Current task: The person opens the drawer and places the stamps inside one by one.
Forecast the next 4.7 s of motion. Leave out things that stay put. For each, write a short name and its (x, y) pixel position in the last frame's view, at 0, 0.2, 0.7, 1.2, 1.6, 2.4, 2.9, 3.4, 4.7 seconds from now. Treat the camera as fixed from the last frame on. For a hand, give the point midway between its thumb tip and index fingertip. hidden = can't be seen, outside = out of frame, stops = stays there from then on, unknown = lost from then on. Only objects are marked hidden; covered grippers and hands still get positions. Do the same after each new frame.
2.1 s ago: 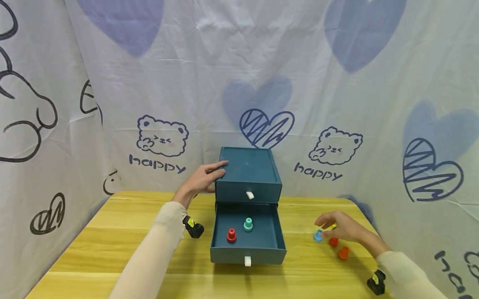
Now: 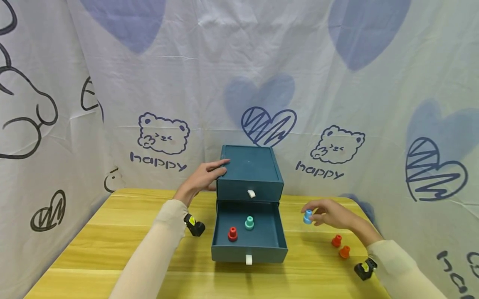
blue stamp: (308, 217) (305, 215) (301, 211) (295, 210) (290, 209) (278, 215) (269, 222) (266, 226) (267, 232)
right hand: (300, 213) (298, 212) (294, 208) (287, 206) (282, 207) (270, 211) (262, 218) (259, 222) (261, 218)

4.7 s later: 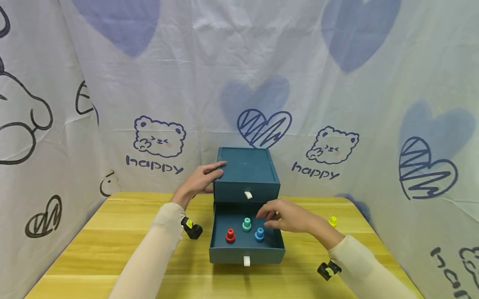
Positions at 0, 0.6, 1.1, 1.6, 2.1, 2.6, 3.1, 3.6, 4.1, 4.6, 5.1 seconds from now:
teal drawer with white handle: (247, 250) (247, 250) (247, 250) (247, 250) (246, 250) (245, 244) (244, 232) (243, 224) (242, 215) (241, 210) (241, 208)
right hand: (258, 219) (257, 233) (254, 251) (244, 260) (241, 260) (243, 252) (240, 239) (241, 231) (241, 222) (240, 216) (240, 214)

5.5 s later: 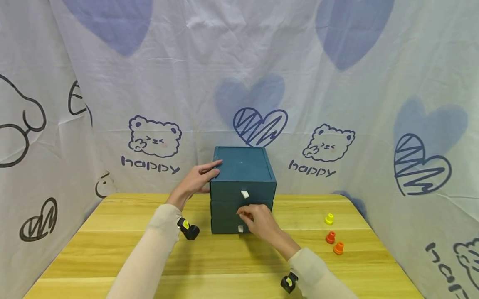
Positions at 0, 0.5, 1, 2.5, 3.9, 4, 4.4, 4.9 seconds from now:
teal drawer with white handle: (237, 226) (237, 226) (235, 226) (235, 229) (240, 243) (241, 244) (241, 248) (241, 249)
right hand: (237, 212) (236, 220) (237, 225) (237, 230) (239, 252) (239, 254) (239, 259) (238, 264)

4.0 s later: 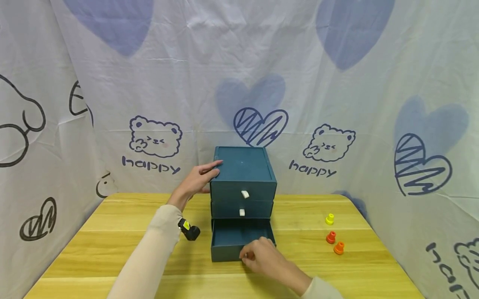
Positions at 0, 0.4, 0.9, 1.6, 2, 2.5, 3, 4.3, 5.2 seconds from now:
right hand: (239, 254) (240, 259) (239, 264) (238, 265) (247, 258) (274, 233) (291, 224) (318, 224) (322, 229)

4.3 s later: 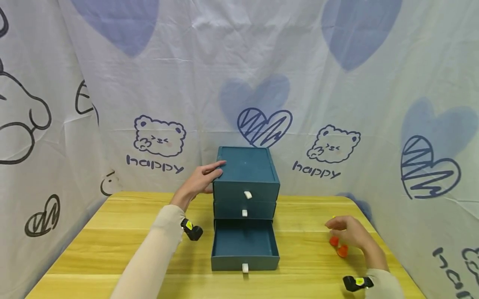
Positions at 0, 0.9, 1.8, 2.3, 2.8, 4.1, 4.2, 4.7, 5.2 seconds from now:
red stamp: (334, 241) (335, 237) (331, 227) (319, 228) (307, 229) (280, 223) (277, 223) (267, 223) (257, 225)
right hand: (321, 226) (326, 231) (320, 223) (308, 223) (297, 224) (272, 220) (269, 220) (259, 221) (250, 224)

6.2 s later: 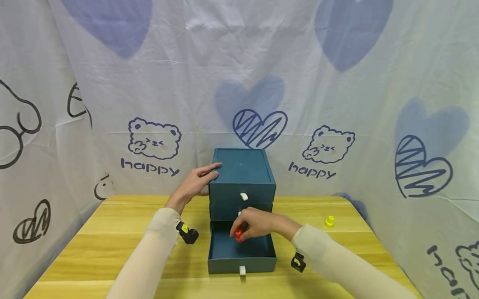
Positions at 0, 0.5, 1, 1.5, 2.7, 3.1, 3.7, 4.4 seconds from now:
red stamp: (239, 236) (236, 238) (231, 245) (226, 248) (227, 253) stops
right hand: (234, 234) (231, 237) (227, 244) (223, 245) (228, 238) (242, 232) (267, 222) (297, 211)

